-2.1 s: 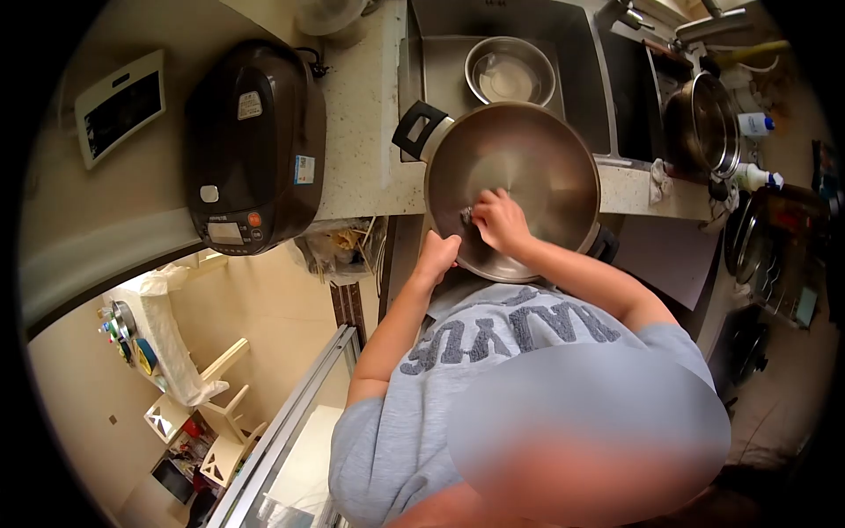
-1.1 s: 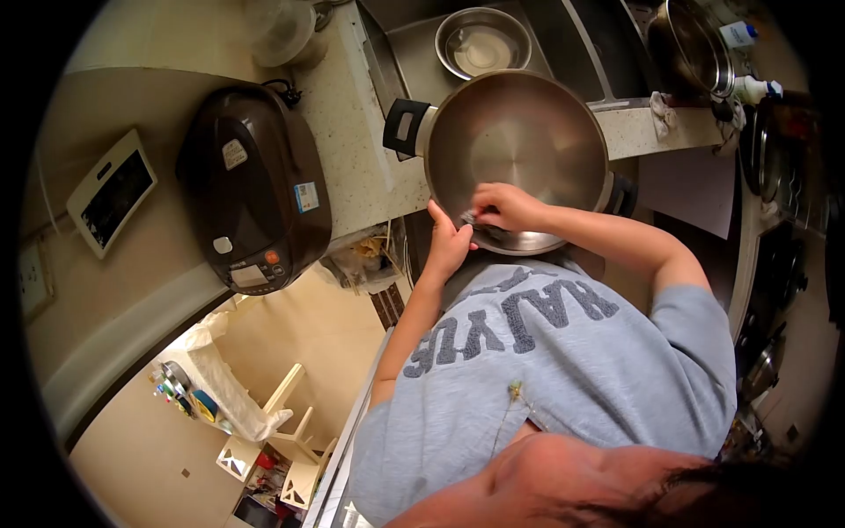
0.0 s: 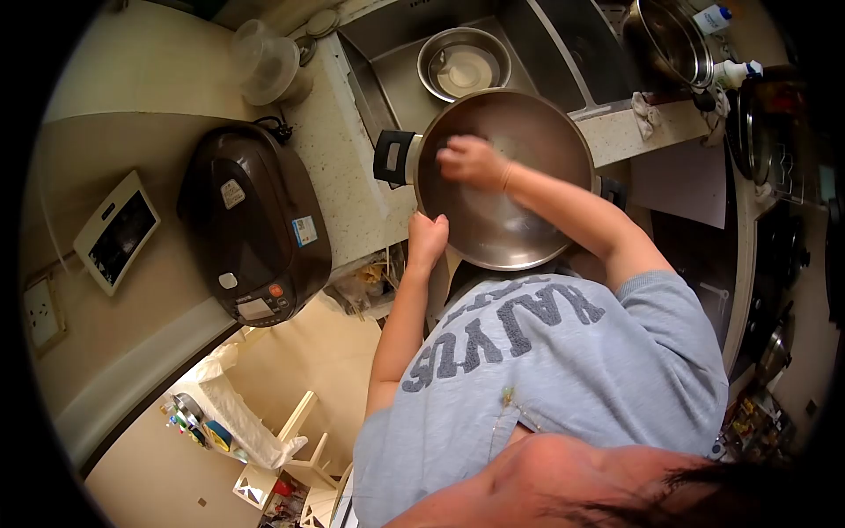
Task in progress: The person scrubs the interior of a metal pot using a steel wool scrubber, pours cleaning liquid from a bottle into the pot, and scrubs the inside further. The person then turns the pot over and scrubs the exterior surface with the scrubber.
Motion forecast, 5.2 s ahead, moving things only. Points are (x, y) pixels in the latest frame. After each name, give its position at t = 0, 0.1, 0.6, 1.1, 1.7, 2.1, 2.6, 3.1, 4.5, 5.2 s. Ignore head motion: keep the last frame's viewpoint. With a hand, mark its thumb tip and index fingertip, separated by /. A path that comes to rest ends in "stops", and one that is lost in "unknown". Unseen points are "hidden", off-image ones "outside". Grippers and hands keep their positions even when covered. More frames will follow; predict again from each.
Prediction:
steel wool scrubber: (446, 156) (482, 113) (444, 129) (519, 143) (453, 183) (455, 150) (458, 139) (458, 160) (442, 172) (463, 135)
left hand: (442, 215)/(443, 205) (442, 218)/(444, 215) (447, 219)/(443, 231) (432, 159)/(416, 144) (459, 239)/(445, 242) (466, 238)/(458, 236) (468, 235)/(464, 216) (470, 237)/(466, 219) (468, 228)/(464, 208) (468, 233)/(466, 215)
right hand: (456, 173)/(453, 172) (490, 133)/(487, 124) (455, 153)/(446, 149) (523, 153)/(518, 148) (456, 189)/(457, 187) (458, 153)/(458, 150) (463, 140)/(463, 139) (459, 158)/(460, 160) (447, 163)/(450, 166) (460, 135)/(458, 137)

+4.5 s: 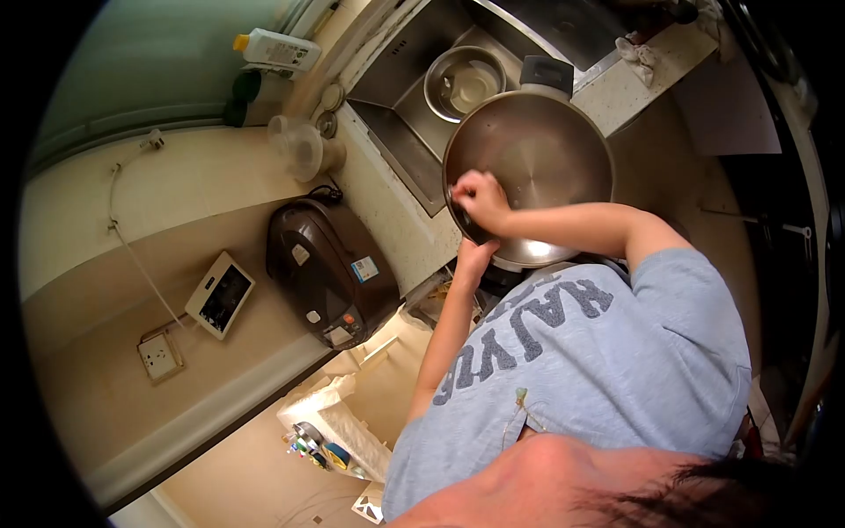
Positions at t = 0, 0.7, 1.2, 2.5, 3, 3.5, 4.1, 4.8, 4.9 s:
steel wool scrubber: (456, 194) (464, 156) (465, 208) (458, 207) (459, 214) (451, 194) (447, 166) (455, 205) (453, 171)
left hand: (496, 236)/(491, 218) (496, 240)/(494, 224) (493, 238)/(489, 220) (489, 241)/(468, 225) stops
right hand: (457, 186)/(461, 187) (462, 157)/(460, 159) (468, 206)/(466, 207) (460, 211)/(458, 207) (459, 214)/(457, 215) (452, 194)/(452, 194) (445, 169)/(445, 169) (455, 198)/(453, 198) (454, 171)/(453, 172)

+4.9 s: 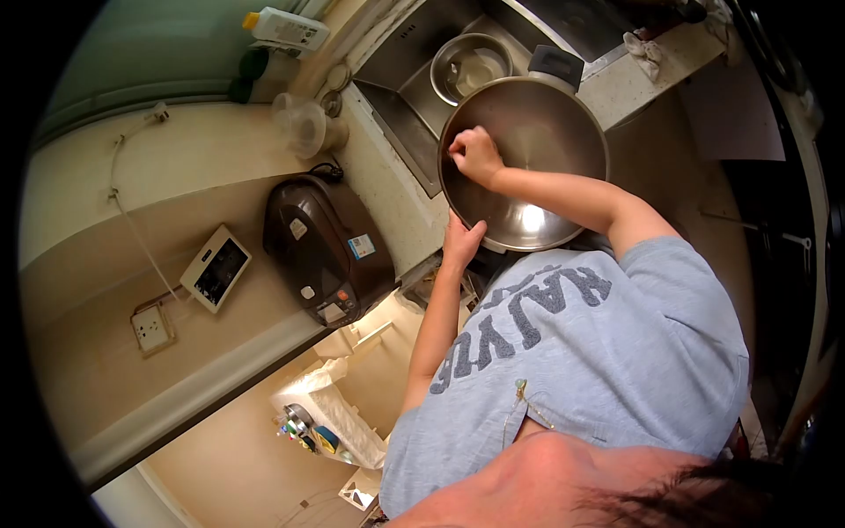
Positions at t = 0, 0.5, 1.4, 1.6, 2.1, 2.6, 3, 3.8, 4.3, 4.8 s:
steel wool scrubber: (454, 152) (459, 156) (475, 146) (491, 212) (455, 184) (461, 208) (452, 180) (452, 196) (454, 206) (468, 143)
left hand: (483, 222)/(465, 202) (483, 221)/(464, 201) (492, 227)/(461, 215) (498, 227)/(465, 218) (492, 229)/(467, 220) (491, 227)/(467, 225) (490, 228)/(467, 229) (489, 227)/(467, 223) (490, 228)/(466, 224) (486, 224)/(450, 211)
right hand: (455, 152)/(455, 153) (461, 153)/(456, 155) (469, 152)/(470, 150) (491, 217)/(489, 215) (453, 187)/(450, 185) (460, 209)/(457, 209) (455, 181)/(453, 180) (450, 195)/(450, 196) (452, 203)/(452, 203) (465, 145)/(463, 143)

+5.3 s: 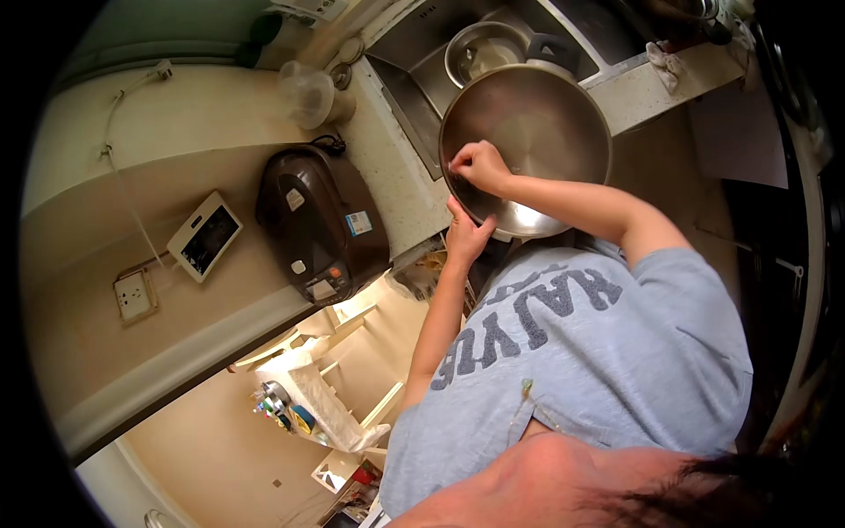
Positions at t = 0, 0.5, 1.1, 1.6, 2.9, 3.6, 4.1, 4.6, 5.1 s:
large steel pot with black handles: (524, 150) (526, 150) (527, 152) (519, 149) (500, 154) (497, 156) (498, 156) (508, 148) (510, 148)
steel wool scrubber: (457, 168) (455, 173) (511, 116) (450, 113) hidden hidden hidden hidden hidden
left hand: (492, 215)/(454, 194) (494, 216)/(456, 196) (474, 185)/(459, 179) (469, 188)/(464, 182) (463, 185)/(460, 182) (461, 191)/(459, 184) (462, 190)/(459, 184) stops
right hand: (457, 165)/(456, 162) (454, 173)/(452, 173) (517, 139)/(505, 135) (449, 115)/(440, 114) (436, 154)/(426, 152) (471, 143)/(463, 131) (466, 141)/(461, 133) (447, 125)/(436, 125) (474, 89)/(465, 84)

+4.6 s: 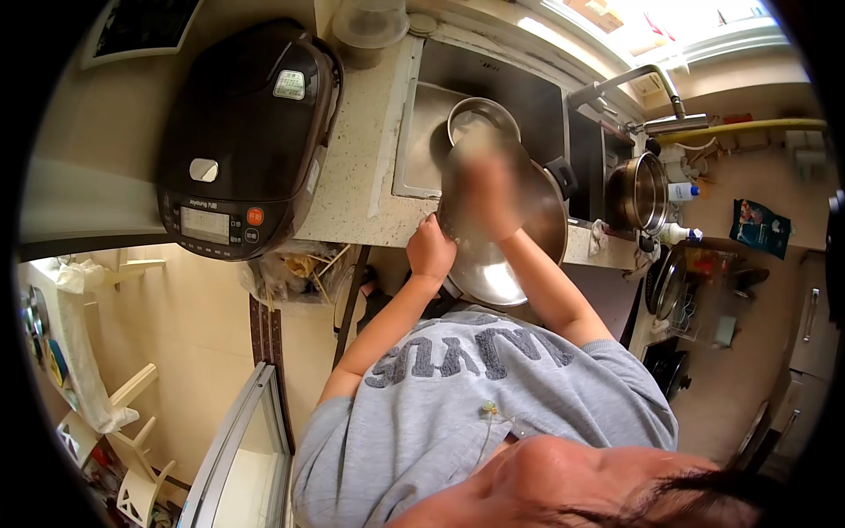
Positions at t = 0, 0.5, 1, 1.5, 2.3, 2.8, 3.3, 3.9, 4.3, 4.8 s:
steel wool scrubber: hidden hidden (472, 177) (449, 202) (447, 259) (445, 239) (445, 253) (482, 160) (498, 154) (515, 170)
left hand: (438, 231)/(437, 225) (438, 228)/(434, 222) (451, 255)/(434, 250) (460, 278)/(438, 262) (453, 282)/(437, 264) (452, 287)/(440, 266) (455, 288)/(440, 265) (459, 287)/(446, 257) (459, 287)/(448, 264) (461, 244)/(440, 220)
right hand: (473, 169)/(465, 161) (498, 160)/(494, 151) (466, 171)/(468, 167) (448, 200)/(447, 191) (446, 259)/(445, 255) (440, 237)/(442, 236) (442, 253)/(445, 254) (478, 156)/(478, 158) (496, 151)/(495, 151) (467, 211)/(467, 202)

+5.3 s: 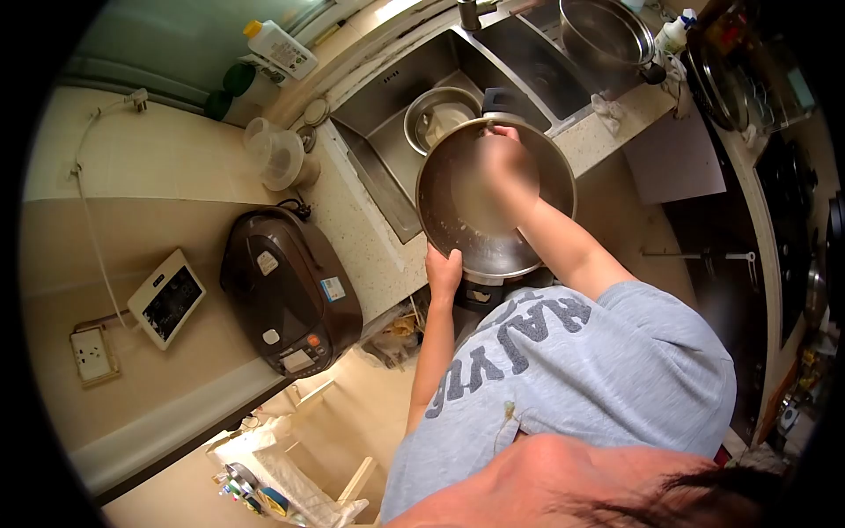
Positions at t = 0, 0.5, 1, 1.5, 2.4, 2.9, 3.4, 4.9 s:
large steel pot with black handles: (496, 197) (494, 196) (494, 196) (492, 196) (478, 191) (484, 181) (478, 179) (449, 85)
steel wool scrubber: (492, 135) (501, 152) (472, 169) (434, 191) (491, 233) (439, 211) (431, 146) (466, 157)
left hand: (453, 247)/(442, 229) (453, 248)/(441, 232) (452, 249)/(441, 231) (483, 268)/(450, 246) (438, 253)/(437, 255) (432, 238)/(429, 243) (421, 230)/(421, 233) (427, 139)/(407, 130)
right hand: (479, 133)/(485, 134) (500, 169)/(495, 169) (478, 181)/(473, 179) (429, 197)/(432, 185) (483, 238)/(480, 228) (435, 221)/(433, 209) (425, 150)/(426, 138) (450, 145)/(441, 151)

